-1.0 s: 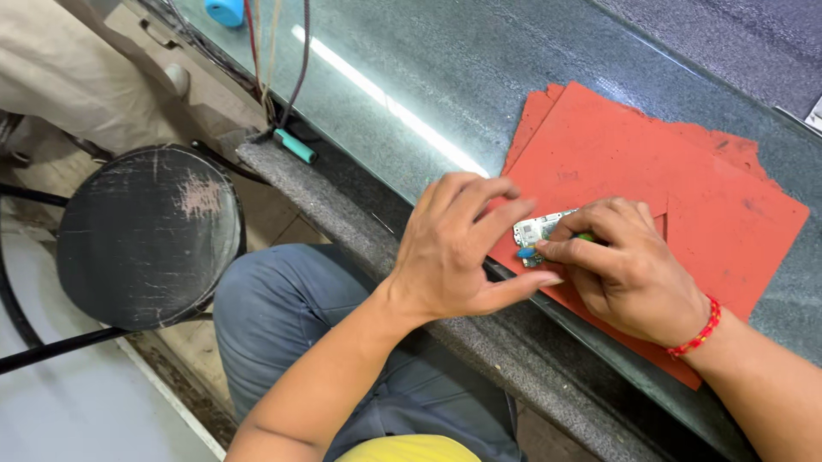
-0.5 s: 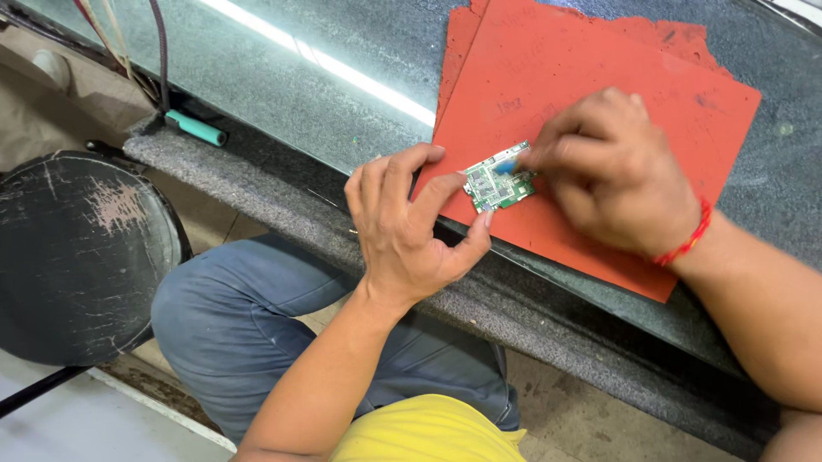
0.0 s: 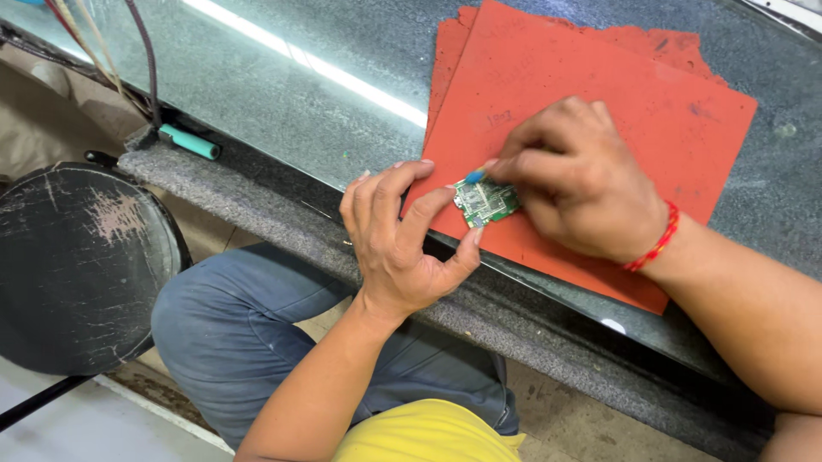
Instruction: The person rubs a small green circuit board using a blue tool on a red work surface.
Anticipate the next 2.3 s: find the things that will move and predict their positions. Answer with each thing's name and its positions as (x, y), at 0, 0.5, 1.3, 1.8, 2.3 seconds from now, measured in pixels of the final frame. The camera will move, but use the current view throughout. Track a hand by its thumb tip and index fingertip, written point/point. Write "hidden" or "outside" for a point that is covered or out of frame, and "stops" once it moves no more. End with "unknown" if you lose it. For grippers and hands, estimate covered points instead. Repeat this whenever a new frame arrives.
blue-tipped brush tool with green handle: (478, 176) (487, 190) (474, 218) (469, 231) (484, 199)
left hand: (477, 231)/(447, 192) (482, 240)/(455, 184) (485, 238)/(457, 181) (481, 239)/(458, 182) (478, 249)/(451, 197)
right hand: (514, 194)/(486, 192) (528, 192)/(504, 190) (524, 217)/(502, 209) (512, 233)/(483, 223) (521, 209)/(502, 205)

